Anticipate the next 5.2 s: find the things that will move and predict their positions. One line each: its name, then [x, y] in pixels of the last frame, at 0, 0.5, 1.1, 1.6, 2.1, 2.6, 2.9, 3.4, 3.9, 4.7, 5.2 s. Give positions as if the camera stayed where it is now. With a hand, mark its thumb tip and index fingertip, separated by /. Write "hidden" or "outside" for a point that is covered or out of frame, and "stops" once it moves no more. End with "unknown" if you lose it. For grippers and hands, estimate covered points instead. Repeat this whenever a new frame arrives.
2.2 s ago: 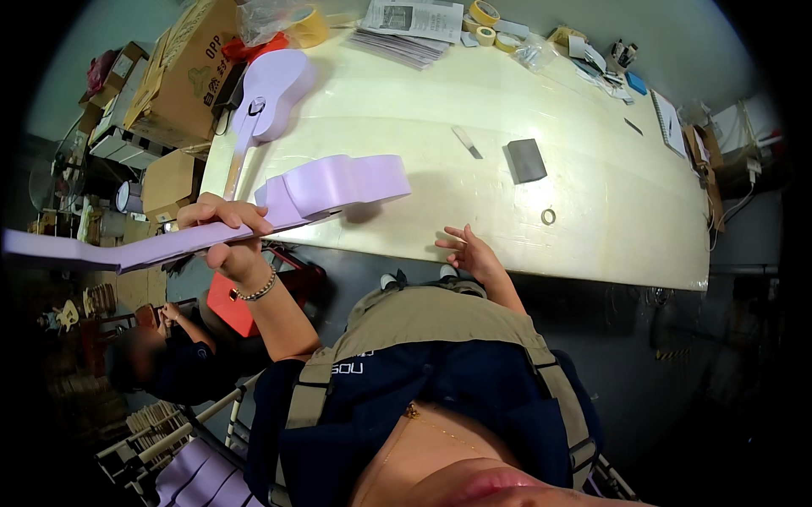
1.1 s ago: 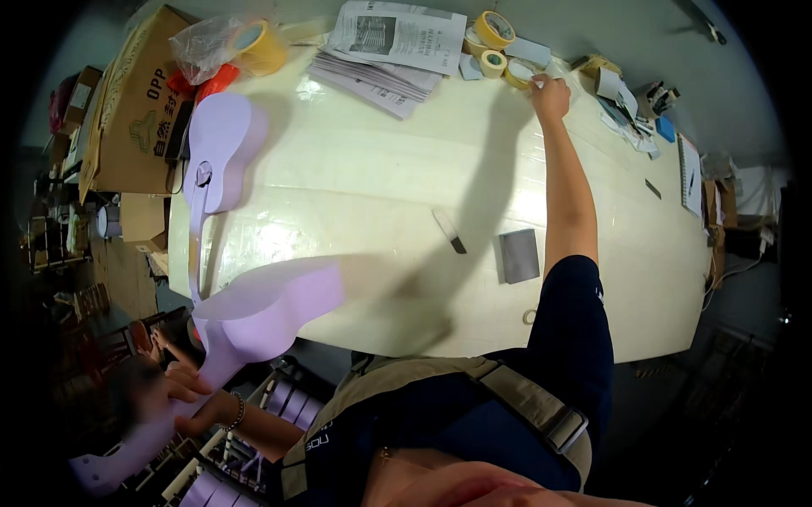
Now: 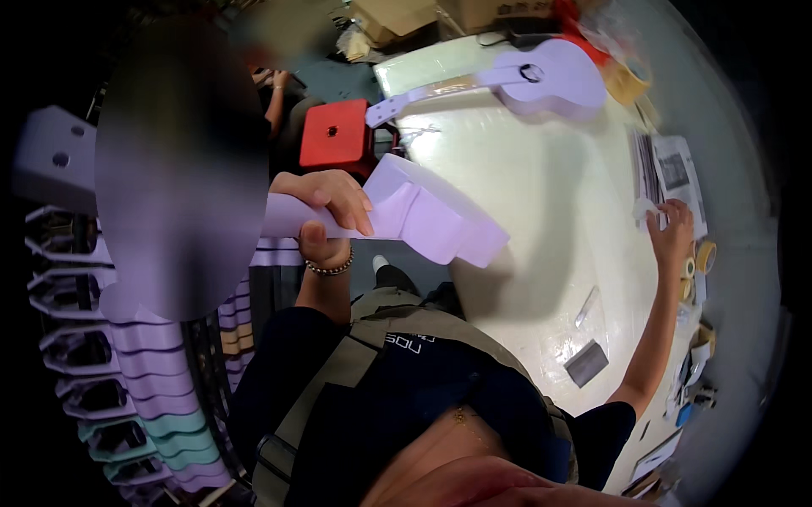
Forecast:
lavender ukulele: [396, 209] [208, 243] [189, 230] [190, 205] [191, 196] [214, 183] [219, 199] [294, 191] [311, 249] [526, 285] [523, 271]
small white glue bottle: [647, 209] [276, 115] [183, 116] [188, 81] [197, 82] [247, 195] stops
left hand: [308, 229]/[321, 197] [197, 250]/[191, 245] [181, 239]/[177, 240] [178, 218]/[175, 222] [181, 207]/[177, 212] [213, 163]/[209, 167] [219, 171]/[216, 174] [193, 173]/[202, 167] [280, 180]/[292, 179] [384, 222]/[518, 158] [400, 137]/[504, 100]
right hand: [654, 215]/[662, 209] [331, 100]/[338, 89] [276, 104]/[281, 97] [275, 90]/[281, 84] [274, 97]/[282, 90] [286, 126]/[293, 116] [315, 144]/[322, 135] [424, 210]/[407, 213] unknown

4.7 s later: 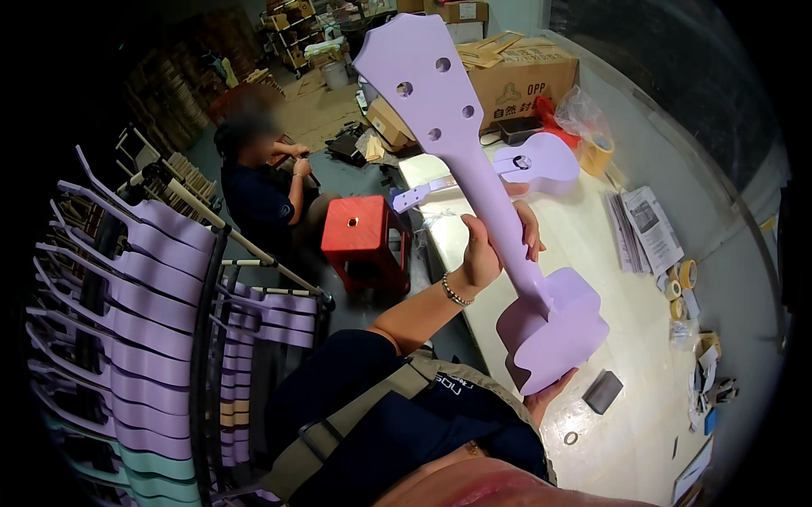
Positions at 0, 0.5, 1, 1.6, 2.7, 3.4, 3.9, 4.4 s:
lavender ukulele: [539, 304] [535, 295] [533, 299] [480, 255] [468, 254] [465, 255] [465, 257] [476, 242]
left hand: [458, 217]/[526, 181] [456, 180]/[512, 162] [454, 182]/[512, 164] [496, 190]/[504, 166] [496, 196]/[501, 171] [495, 206]/[503, 181] [495, 201]/[504, 175] [510, 155]/[514, 136]
right hand: [578, 368]/[568, 344] [573, 370]/[565, 351] [570, 380]/[564, 358] [552, 355]/[512, 342] [547, 361]/[516, 346] stops

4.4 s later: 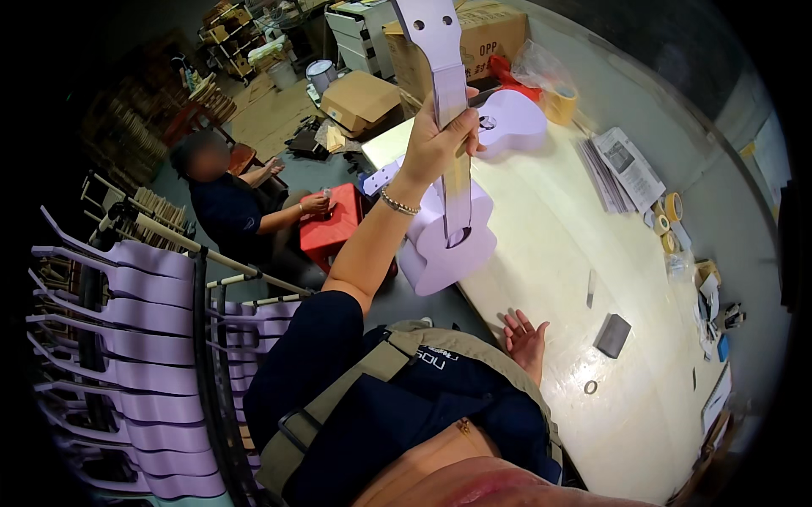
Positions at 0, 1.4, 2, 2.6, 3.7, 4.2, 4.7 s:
lavender ukulele: [454, 209] [503, 208] [504, 221] [509, 221] [518, 214] [527, 210] [519, 209]
small thin tape roll: [590, 387] hidden [555, 219] [581, 220] [624, 172] [600, 74] hidden
left hand: [473, 113]/[473, 94] [562, 127]/[560, 121] [543, 192]/[554, 178] [541, 197]/[538, 191] [544, 168]/[562, 149] [554, 173]/[563, 164] [529, 177]/[530, 141]
right hand: [550, 320]/[518, 311] [596, 373]/[599, 383] [555, 241]/[561, 234] [563, 210]/[565, 209] [590, 177]/[599, 177] [556, 101]/[572, 83] [602, 97]/[633, 93]

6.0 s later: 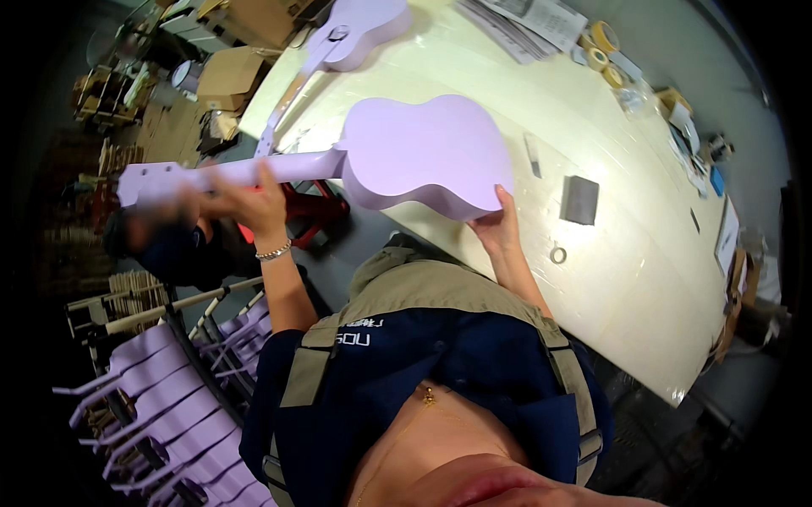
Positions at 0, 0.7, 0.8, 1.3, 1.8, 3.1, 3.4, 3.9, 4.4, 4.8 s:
lavender ukulele: [355, 158] [309, 57] [314, 52] [327, 46] [339, 44] [362, 38] stops
lavender ukulele: [325, 48] [325, 48] [325, 48] [325, 48] [318, 32] [333, 31] stops
small white glue bottle: [250, 185] [250, 185] [250, 185] [250, 185] [250, 185] [250, 185] [251, 188] [240, 132] [474, 172] [588, 250]
left hand: [264, 167]/[215, 168] [309, 102]/[291, 88] [313, 96]/[295, 84] [319, 93]/[304, 82] [325, 81]/[332, 79] [267, 196]/[255, 200] [266, 191]/[263, 194] [260, 150]/[258, 148] [444, 174]/[455, 164] [537, 196]/[548, 190]
right hand: [499, 187]/[484, 180] [445, 97]/[452, 96] [463, 120]/[468, 119] [495, 150]/[494, 149] [501, 161]/[499, 160] [451, 122]/[455, 121] [437, 138]/[441, 135] [329, 156]/[335, 143] [455, 184]/[465, 173] [559, 246]/[565, 244]

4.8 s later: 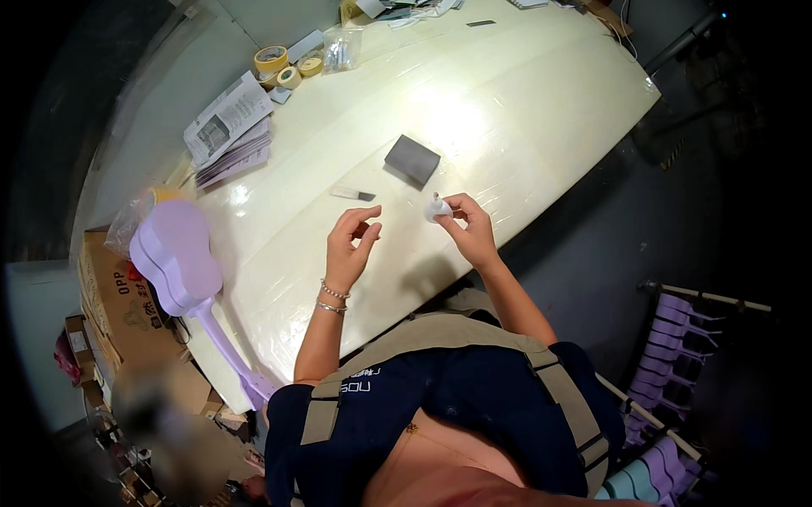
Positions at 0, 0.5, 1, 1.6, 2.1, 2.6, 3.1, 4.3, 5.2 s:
small white glue bottle: [439, 208] [516, 107] [534, 69] [533, 70] [522, 67] [417, 199] [364, 358] [351, 350] [363, 394]
gray folded sandpaper sheet: hidden hidden hidden [441, 6] [447, 33] [359, 243] [348, 372] [316, 393] [330, 432]
left hand: [378, 223]/[377, 207] [453, 70]/[452, 63] [446, 15]/[442, 12] [446, 22]/[444, 16] [445, 40]/[427, 34] [365, 259]/[349, 252] [356, 377]/[344, 379] [336, 380]/[316, 377] [330, 440]/[330, 419]
right hand: [437, 214]/[438, 205] [517, 112]/[518, 109] [536, 71]/[536, 71] [532, 73]/[532, 70] [524, 70]/[521, 64] [426, 204]/[417, 196] [368, 367]/[359, 361] [349, 357]/[348, 351] [355, 394]/[365, 393]

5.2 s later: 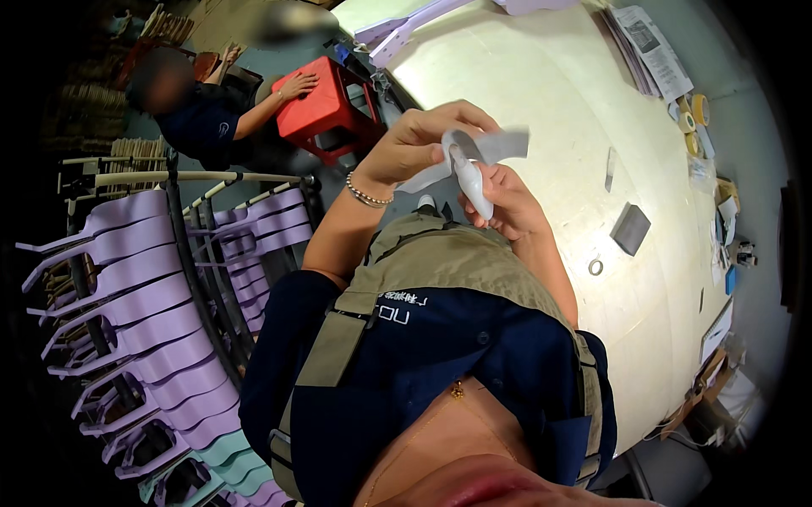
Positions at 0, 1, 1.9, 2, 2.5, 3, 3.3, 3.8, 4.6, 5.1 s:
small white glue bottle: [473, 185] [478, 120] [424, 157] [415, 153] [414, 143] [410, 148] [399, 133] [404, 148] [416, 139] [425, 164]
gray folded sandpaper sheet: [459, 147] [453, 83] [397, 131] [390, 130] [366, 117] [358, 118] [367, 105] [358, 113] [381, 112] [381, 138]
left hand: [451, 147]/[479, 149] [424, 93]/[445, 71] [387, 130]/[416, 140] [375, 123]/[408, 127] [345, 112]/[385, 93] [360, 123]/[386, 91] [361, 108]/[358, 77] [336, 110]/[376, 82] [385, 98]/[363, 105] [385, 110]/[376, 110]
right hand: [487, 178]/[468, 186] [466, 130]/[486, 125] [416, 168]/[423, 151] [411, 163]/[424, 145] [405, 166]/[415, 128] [433, 127]/[398, 157] [393, 156]/[417, 115] [427, 129]/[397, 166] [415, 161]/[427, 147] [442, 133]/[420, 170]

